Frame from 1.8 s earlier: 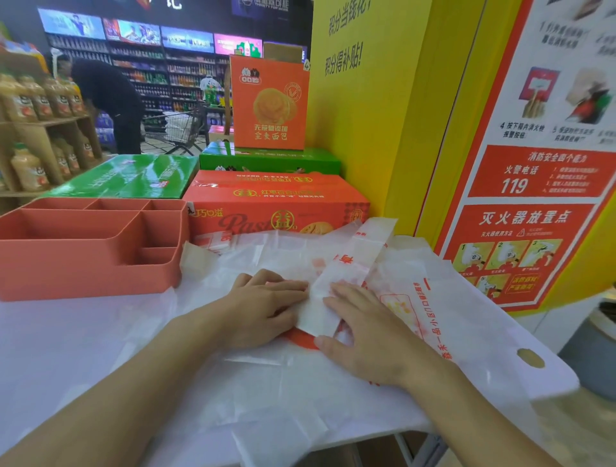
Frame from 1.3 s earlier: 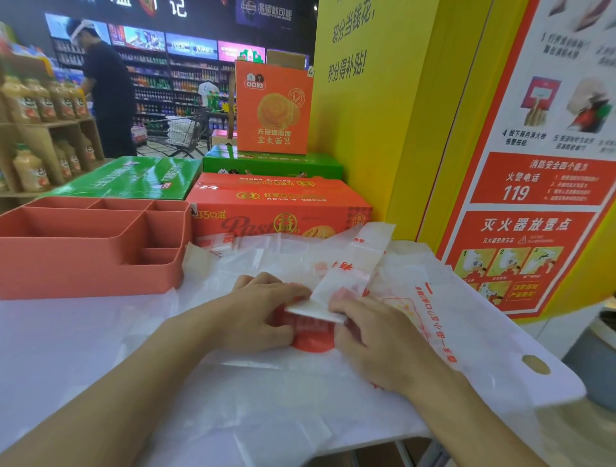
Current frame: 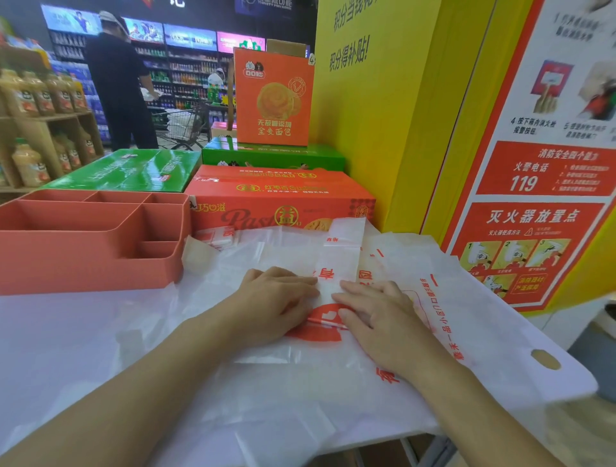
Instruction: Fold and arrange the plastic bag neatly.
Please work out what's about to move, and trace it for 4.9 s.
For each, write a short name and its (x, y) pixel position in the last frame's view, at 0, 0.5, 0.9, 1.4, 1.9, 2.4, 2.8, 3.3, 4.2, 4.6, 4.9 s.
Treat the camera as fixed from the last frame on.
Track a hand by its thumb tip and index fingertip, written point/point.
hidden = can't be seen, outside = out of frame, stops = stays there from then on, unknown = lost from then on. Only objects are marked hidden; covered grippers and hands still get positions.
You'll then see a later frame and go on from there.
white plastic bag with red print: (332, 289) (331, 286) (331, 278) (333, 282) (329, 285) (326, 293) (324, 293) (333, 283) (325, 294) (324, 299) (335, 280)
left hand: (312, 299)/(325, 289) (312, 312)/(318, 287) (318, 278)/(318, 282) (314, 290)/(297, 298) (305, 283)/(300, 283) (310, 293)/(318, 280) (318, 308)/(319, 282) (325, 289)/(318, 284) (314, 287)/(310, 264) (328, 314)/(319, 283) (328, 282)/(316, 288)
right hand: (339, 306)/(328, 288) (339, 324)/(328, 292) (345, 299)/(329, 288) (352, 295)/(345, 286) (347, 298)/(351, 250) (345, 304)/(331, 289) (335, 318)/(331, 291) (349, 291)/(345, 288) (344, 301)/(333, 276) (346, 310)/(326, 285) (353, 284)/(344, 279)

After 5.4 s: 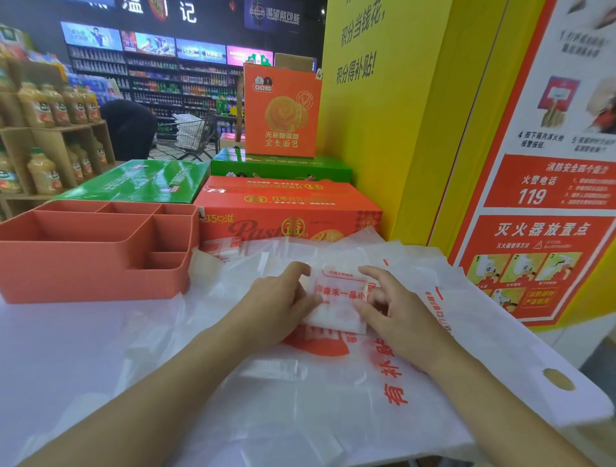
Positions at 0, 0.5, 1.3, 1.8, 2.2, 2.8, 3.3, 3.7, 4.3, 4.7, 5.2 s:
white plastic bag with red print: (338, 300) (336, 313) (339, 295) (296, 254) (246, 232) (219, 241) stops
white plastic bag with red print: (320, 357) (320, 357) (320, 357) (320, 357) (320, 357) (320, 357) (320, 357) (308, 329) (315, 325) (328, 323) (329, 313)
left hand: (321, 295)/(314, 273) (327, 321)/(331, 298) (324, 289)/(330, 284) (269, 256)/(281, 246) (192, 251)/(210, 231) (207, 260)/(218, 251) (234, 266)/(240, 258) (262, 296)/(264, 297) (319, 404)/(323, 348) (301, 369)/(316, 343) (268, 320)/(270, 325)
right hand: (356, 298)/(356, 266) (348, 319)/(336, 299) (346, 304)/(337, 290) (313, 257)/(303, 264) (262, 241)/(262, 240) (225, 248)/(239, 247) (266, 253)/(274, 260) (311, 318)/(329, 302) (334, 311)/(336, 307) (389, 392)/(371, 356) (423, 337)/(422, 351)

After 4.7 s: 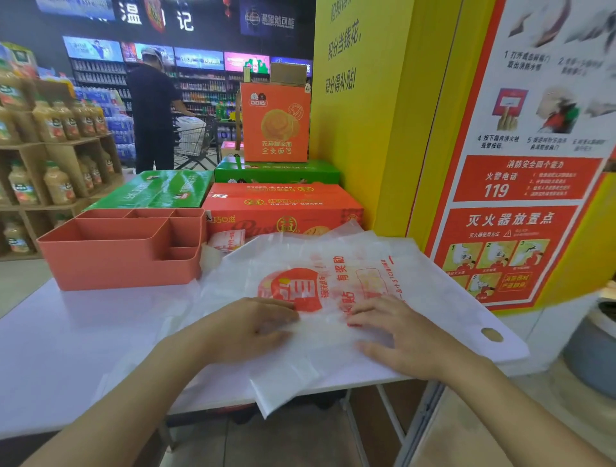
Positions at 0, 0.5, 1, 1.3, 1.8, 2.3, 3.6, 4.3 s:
white plastic bag with red print: (318, 303) (318, 295) (315, 294) (316, 293) (317, 295) (320, 291) (319, 277) (322, 281)
left hand: (289, 328)/(301, 311) (264, 294)/(266, 299) (236, 304)/(231, 298) (299, 311)/(312, 301) (281, 319)/(275, 290) (304, 319)/(313, 296) (261, 279)/(256, 272) (303, 296)/(300, 273)
right hand: (354, 342)/(344, 320) (382, 303)/(382, 314) (405, 304)/(413, 300) (336, 310)/(323, 283) (365, 317)/(359, 285) (361, 320)/(342, 300) (372, 283)/(374, 266) (349, 302)/(339, 281)

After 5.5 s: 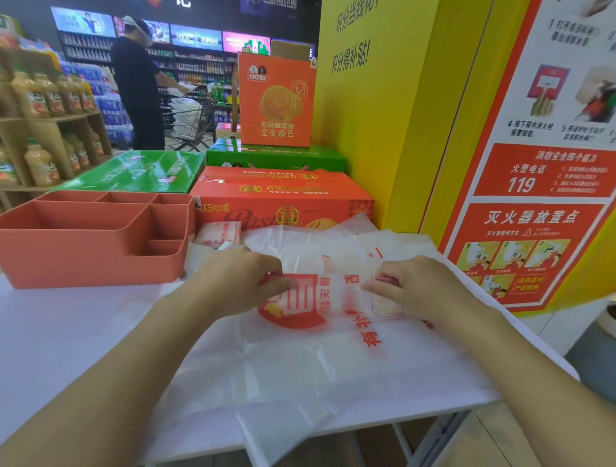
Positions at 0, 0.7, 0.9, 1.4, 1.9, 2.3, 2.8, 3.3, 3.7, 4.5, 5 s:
white plastic bag with red print: (322, 286) (315, 288) (320, 287) (321, 293) (322, 293) (320, 281) (314, 279) (310, 285) (317, 285) (315, 270) (322, 267)
left hand: (294, 280)/(270, 282) (254, 281)/(234, 280) (286, 278)/(303, 266) (306, 310)/(301, 275) (302, 311)/(310, 282) (284, 281)/(292, 273) (273, 267)/(262, 264) (303, 296)/(304, 271) (278, 296)/(267, 264) (288, 291)/(289, 263) (273, 265)/(264, 268)
right hand: (363, 284)/(393, 294) (370, 290)/(376, 274) (358, 285)/(347, 264) (349, 305)/(344, 281) (355, 311)/(336, 289) (359, 290)/(346, 286) (356, 266)/(357, 268) (313, 294)/(308, 270) (378, 291)/(368, 272) (363, 268)/(356, 265) (393, 245)/(391, 262)

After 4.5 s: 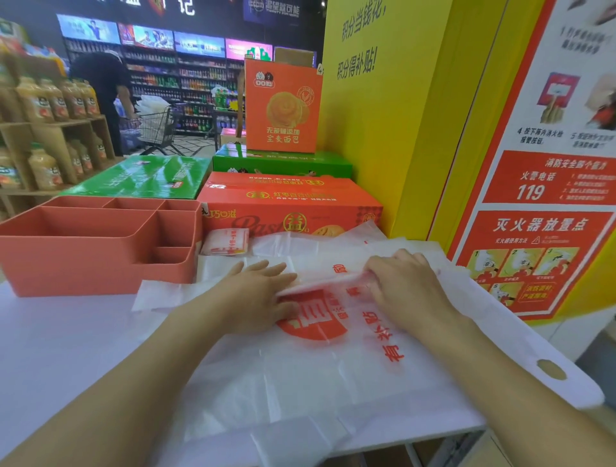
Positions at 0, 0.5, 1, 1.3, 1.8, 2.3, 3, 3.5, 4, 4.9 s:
white plastic bag with red print: (325, 279) (333, 276) (323, 275) (306, 289) (302, 291) (300, 284) (298, 289) (293, 291) (290, 298) (305, 281)
left hand: (298, 301)/(298, 271) (283, 274)/(274, 277) (287, 280)/(277, 293) (287, 283)/(285, 292) (259, 291)/(267, 277) (267, 249)/(270, 259) (274, 291)/(281, 273) (288, 310)/(287, 264) (273, 300)/(270, 285) (299, 287)/(291, 289)
right hand: (375, 277)/(367, 274) (405, 253)/(403, 271) (361, 257)/(354, 243) (298, 308)/(289, 280) (317, 295)/(308, 294) (296, 305)/(314, 312) (302, 298)/(309, 286) (299, 314)/(285, 293) (296, 314)/(297, 313) (306, 292)/(320, 307)

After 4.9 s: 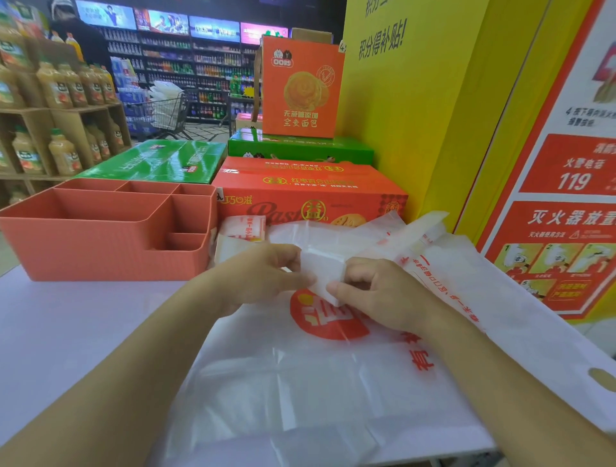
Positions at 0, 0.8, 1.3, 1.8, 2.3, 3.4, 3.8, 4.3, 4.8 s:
white plastic bag with red print: (327, 272) (342, 293) (349, 297) (338, 305) (340, 304) (342, 288) (341, 280) (342, 280) (345, 288)
left hand: (322, 279)/(312, 280) (327, 290)/(335, 279) (335, 293)/(352, 284) (327, 297)/(327, 298) (334, 308)/(337, 298) (325, 291)/(332, 288) (333, 297)/(328, 288) (333, 278)/(327, 270) (335, 282)/(333, 260)
right hand: (328, 285)/(343, 301) (345, 294)/(336, 265) (360, 273)/(363, 283) (340, 289)/(335, 282) (343, 288)/(328, 277) (356, 330)/(349, 312) (350, 304)/(347, 300) (355, 260)/(366, 287) (356, 270)/(373, 290)

